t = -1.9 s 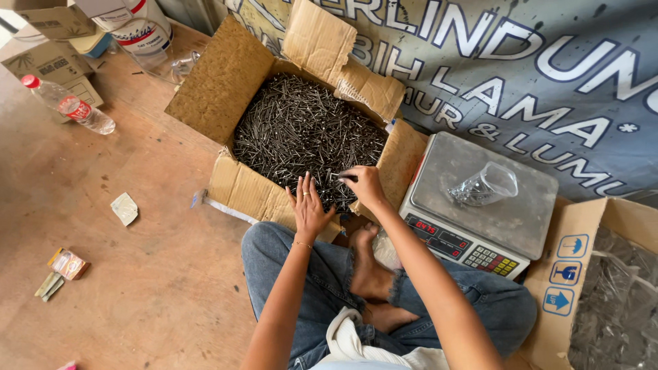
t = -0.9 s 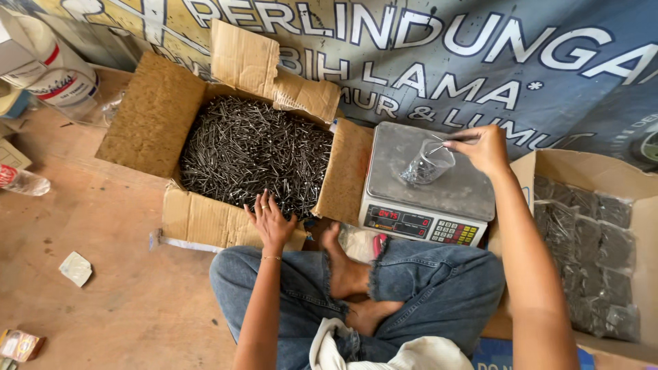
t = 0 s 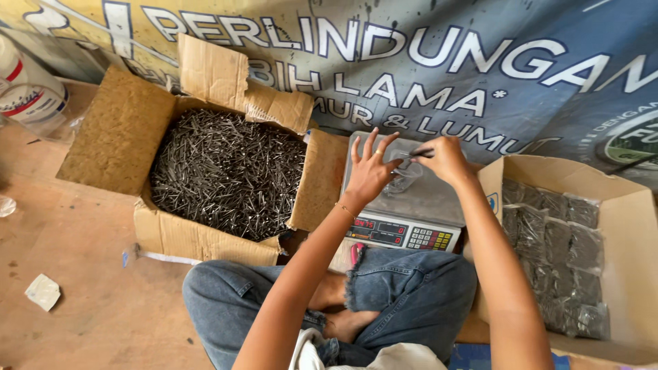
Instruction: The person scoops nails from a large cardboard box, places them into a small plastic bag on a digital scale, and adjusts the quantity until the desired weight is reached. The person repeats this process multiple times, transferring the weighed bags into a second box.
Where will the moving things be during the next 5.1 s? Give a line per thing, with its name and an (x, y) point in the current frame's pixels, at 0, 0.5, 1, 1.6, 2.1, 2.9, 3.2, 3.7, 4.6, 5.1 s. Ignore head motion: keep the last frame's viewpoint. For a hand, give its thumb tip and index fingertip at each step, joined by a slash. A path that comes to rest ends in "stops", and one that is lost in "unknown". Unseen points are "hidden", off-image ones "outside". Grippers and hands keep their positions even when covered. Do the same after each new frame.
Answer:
small clear plastic bag of nails: (402, 173) (403, 176) (405, 177) (403, 177) (401, 179) (397, 186) (400, 183) stops
small handful of dark nails: (422, 153) (425, 155) (433, 162) hidden hidden hidden hidden hidden hidden hidden
left hand: (401, 183)/(406, 166) (403, 177)/(401, 175) (400, 184)/(406, 166) (394, 185)/(390, 151) (401, 180)/(406, 170) (394, 194)/(391, 166) (395, 194)/(395, 185) (401, 169)/(396, 164) (398, 166)/(399, 167) (396, 174)/(398, 169)
right hand: (409, 165)/(409, 157) (416, 170)/(414, 157) (422, 174)/(422, 162) (425, 177)/(428, 164) (404, 170)/(405, 161) (363, 161)/(373, 153) (319, 167)/(319, 150) (410, 174)/(411, 157) (416, 166)/(411, 162) (409, 177)/(407, 173)

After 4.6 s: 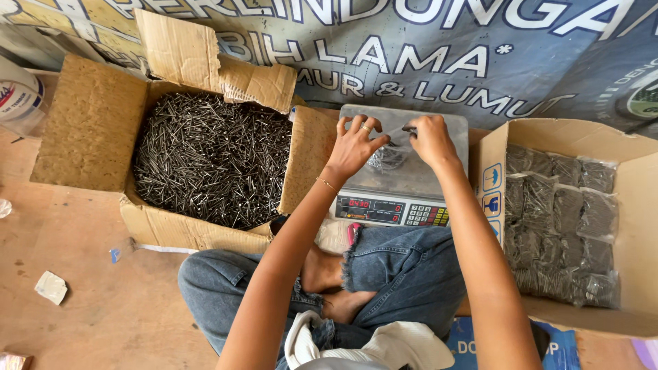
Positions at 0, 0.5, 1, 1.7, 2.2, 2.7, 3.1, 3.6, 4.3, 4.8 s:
left hand: (386, 142)/(386, 143) (385, 151)/(386, 145) (395, 186)/(396, 133) (385, 171)/(368, 118) (384, 167)/(368, 121) (387, 173)/(369, 125) (397, 180)/(383, 140) (388, 185)/(380, 134) (405, 150)/(395, 138) (383, 140)/(390, 129)
right hand: (409, 139)/(404, 134) (402, 152)/(399, 147) (403, 149)/(401, 139) (401, 152)/(402, 146) (402, 159)/(399, 138) (408, 151)/(415, 131) (278, 141)/(291, 129) (384, 138)/(386, 128) (401, 156)/(410, 155) (406, 148)/(410, 136)

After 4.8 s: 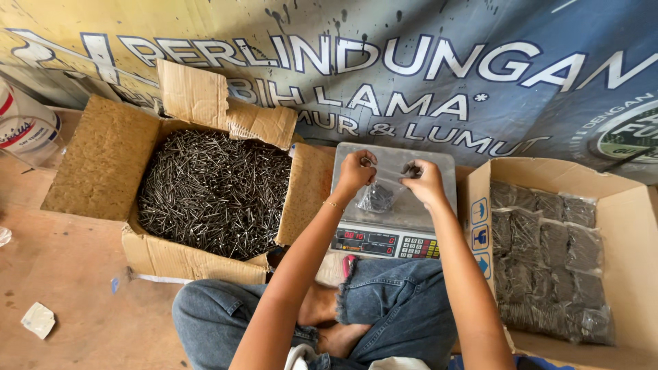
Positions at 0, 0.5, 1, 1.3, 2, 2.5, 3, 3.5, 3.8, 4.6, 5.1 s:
small clear plastic bag of nails: (378, 192) (377, 195) (381, 197) (383, 204) (380, 207) (381, 201) (379, 202) stops
left hand: (376, 174)/(382, 164) (373, 179)/(386, 175) (376, 196)/(375, 192) (376, 195)/(372, 194) (378, 196)/(376, 194) (374, 192)/(367, 191) (377, 192)/(369, 191) (380, 201)/(381, 194) (375, 203)/(370, 196) (378, 194)/(367, 186) (379, 195)/(370, 175)
right hand: (398, 182)/(401, 171) (402, 195)/(402, 189) (405, 192)/(406, 188) (399, 201)/(400, 193) (399, 198)/(403, 195) (404, 195)/(405, 191) (407, 198)/(410, 193) (401, 196)/(407, 196) (400, 196)/(405, 196) (399, 189)/(404, 192) (396, 190)/(401, 195)

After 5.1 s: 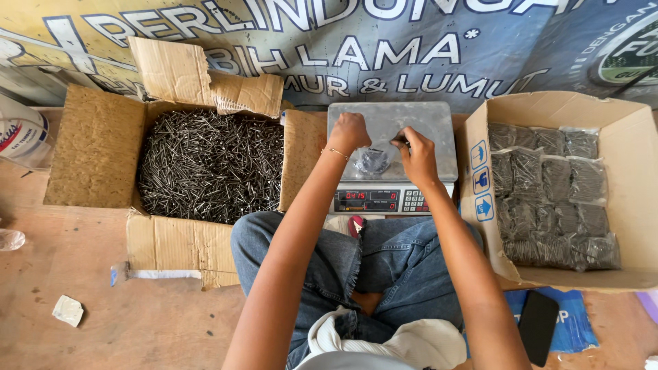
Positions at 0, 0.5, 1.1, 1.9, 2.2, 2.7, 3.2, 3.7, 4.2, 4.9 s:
left hand: (373, 149)/(362, 131) (372, 117)/(357, 111) (375, 140)/(372, 138) (368, 147)/(366, 139) (368, 151)/(368, 145) (365, 152)/(363, 145) (369, 154)/(363, 142) (362, 151)/(359, 147) (367, 141)/(367, 147) (372, 140)/(365, 139)
right hand: (389, 140)/(394, 144) (398, 137)/(405, 138) (391, 144)/(395, 139) (391, 144)/(389, 140) (391, 150)/(394, 148) (392, 150)/(394, 148) (387, 154)/(394, 142) (388, 147)/(393, 146) (390, 142)/(393, 141) (385, 147)/(389, 146)

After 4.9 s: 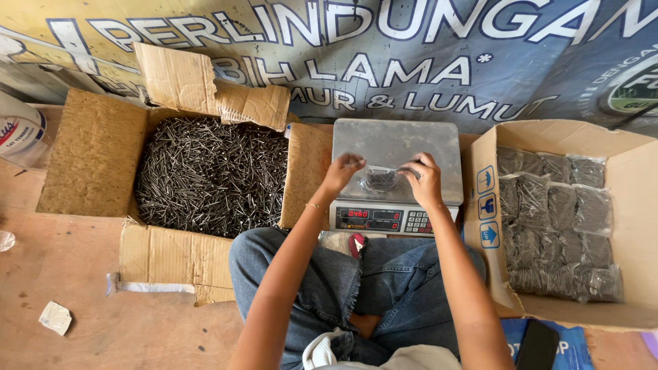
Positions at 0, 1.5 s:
left hand: (379, 161)/(371, 158) (385, 187)/(370, 149)
right hand: (392, 170)/(396, 169) (377, 175)/(380, 173)

